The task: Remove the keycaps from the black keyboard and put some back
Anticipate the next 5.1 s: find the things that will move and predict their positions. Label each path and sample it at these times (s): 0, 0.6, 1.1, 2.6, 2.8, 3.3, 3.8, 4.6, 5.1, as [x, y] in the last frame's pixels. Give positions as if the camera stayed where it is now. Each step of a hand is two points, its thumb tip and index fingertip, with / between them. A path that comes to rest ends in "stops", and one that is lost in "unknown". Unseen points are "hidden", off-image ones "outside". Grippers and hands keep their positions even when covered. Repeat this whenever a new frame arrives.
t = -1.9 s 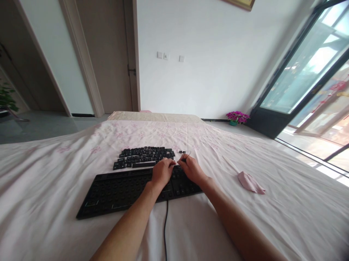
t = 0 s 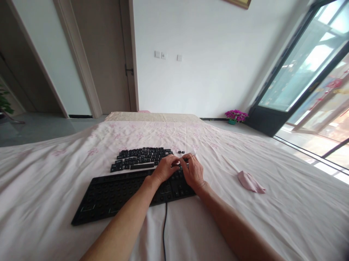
metal wire keycap puller: [190, 157] [189, 157] [182, 160] [188, 142] [189, 151] [175, 165] [176, 167] [178, 159] [180, 162]
left hand: [178, 167]/[181, 165] [178, 167]/[180, 158] [179, 163]/[177, 153] [167, 167]/[171, 166] [167, 168]/[171, 167] [166, 168]/[171, 168] [167, 169]/[171, 168] [171, 175]/[173, 171] [173, 169]/[171, 175]
right hand: [182, 159]/[181, 160] [186, 157]/[182, 156] [179, 160]/[178, 159] [189, 147]/[184, 152] [179, 159]/[177, 156] [171, 168]/[170, 168] [173, 169]/[170, 171] [170, 165]/[172, 166] [172, 165]/[172, 166]

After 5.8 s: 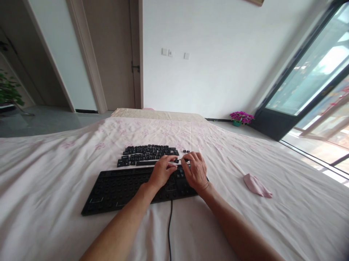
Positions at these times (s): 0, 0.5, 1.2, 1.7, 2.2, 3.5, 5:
metal wire keycap puller: [185, 161] [176, 162] hidden hidden hidden hidden [195, 165]
black keycap: [177, 161] [172, 162] [187, 153] stops
left hand: [176, 167]/[178, 158] [175, 164]/[176, 153] [173, 164]/[175, 153] [172, 165]/[176, 155] [174, 165]/[179, 160] [174, 164]/[179, 163] [186, 168]/[182, 174]
right hand: [184, 160]/[182, 161] [175, 167]/[175, 166] [189, 153]/[188, 152] [188, 152]/[187, 152] [195, 155]/[192, 152] [186, 154]/[184, 155] [185, 166]/[184, 170]

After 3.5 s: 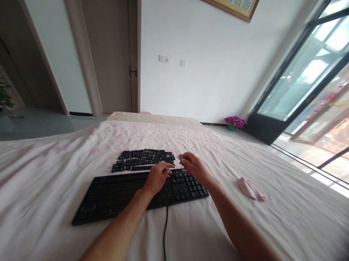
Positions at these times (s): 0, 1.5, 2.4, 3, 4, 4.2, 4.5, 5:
metal wire keycap puller: hidden [190, 170] [180, 174] [177, 168] hidden hidden hidden hidden
black keycap: hidden hidden hidden [173, 166] [185, 157] stops
left hand: [170, 168]/[175, 168] [181, 172]/[178, 178] [177, 176]/[181, 172] [175, 175]/[175, 160] [172, 173]/[175, 159] [172, 173]/[175, 160] [172, 172]/[175, 160] [173, 175]/[178, 166]
right hand: [181, 159]/[180, 160] [181, 171]/[179, 175] [180, 175]/[176, 179] [179, 169]/[176, 168] [187, 157]/[188, 158] [187, 158]/[187, 158] [188, 154]/[188, 156] [187, 160]/[184, 163]

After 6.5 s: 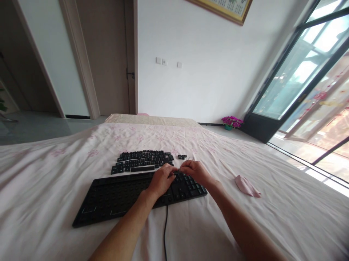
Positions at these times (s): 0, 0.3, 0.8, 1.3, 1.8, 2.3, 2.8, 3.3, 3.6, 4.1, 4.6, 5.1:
metal wire keycap puller: hidden hidden hidden [190, 158] [182, 168] [188, 164] [194, 160] [200, 156] [196, 155] [177, 171] hidden hidden
black keycap: hidden hidden hidden [178, 169] [177, 169] [188, 157] stops
left hand: [173, 176]/[178, 172] [175, 177]/[179, 175] [184, 172]/[181, 176] [178, 173]/[179, 163] [178, 173]/[177, 159] [177, 173]/[179, 161] [177, 173]/[178, 161] [178, 171]/[177, 160] [171, 175]/[176, 170] [167, 175]/[174, 171] [167, 175]/[174, 173] [169, 176]/[173, 178]
right hand: [180, 168]/[180, 170] [180, 165]/[179, 173] [185, 165]/[183, 174] [186, 165]/[181, 164] [181, 170]/[180, 170] [191, 157]/[190, 157] [188, 157]/[188, 156] [198, 148]/[192, 156] [188, 159]/[184, 163] [175, 173]/[173, 174] [173, 177]/[170, 177] [169, 176]/[166, 178]

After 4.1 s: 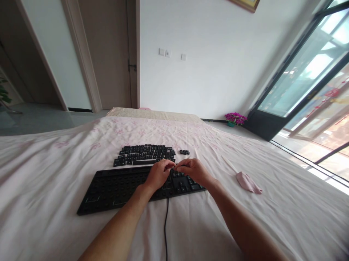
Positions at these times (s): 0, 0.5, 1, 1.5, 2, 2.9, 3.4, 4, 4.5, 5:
metal wire keycap puller: [179, 166] hidden hidden hidden hidden [179, 165] [184, 157] [190, 148] [191, 152] hidden
black keycap: hidden hidden hidden hidden hidden [173, 168] [183, 155] stops
left hand: [169, 169]/[176, 166] [169, 170]/[176, 167] [171, 171]/[174, 173] [177, 172]/[174, 177] [175, 174]/[178, 168] [174, 174]/[176, 160] [173, 172]/[177, 164] [173, 172]/[177, 169] [173, 174]/[178, 170] [173, 175]/[177, 172]
right hand: [177, 168]/[175, 169] [175, 171]/[172, 172] [171, 171]/[168, 173] [178, 167]/[176, 173] [174, 176]/[169, 177] [176, 171]/[176, 170] [185, 154]/[184, 155] [186, 147]/[185, 153] [182, 160]/[181, 164] [178, 168]/[177, 171]

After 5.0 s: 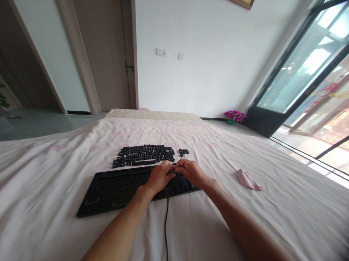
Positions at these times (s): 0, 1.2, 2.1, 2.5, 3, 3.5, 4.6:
metal wire keycap puller: hidden hidden [188, 157] [190, 156] [193, 154] [197, 151] hidden
black keycap: hidden [177, 166] [186, 154] stops
left hand: [173, 175]/[176, 172] [176, 171]/[177, 159] [175, 171]/[178, 160] [175, 171]/[178, 161] [176, 171]/[179, 163] [175, 171]/[179, 163] [178, 173]/[180, 176]
right hand: [177, 168]/[176, 171] [182, 163]/[178, 165] [189, 153]/[187, 153] [187, 154]/[186, 153] [188, 148]/[187, 155] [187, 157]/[186, 161] [180, 170]/[178, 174]

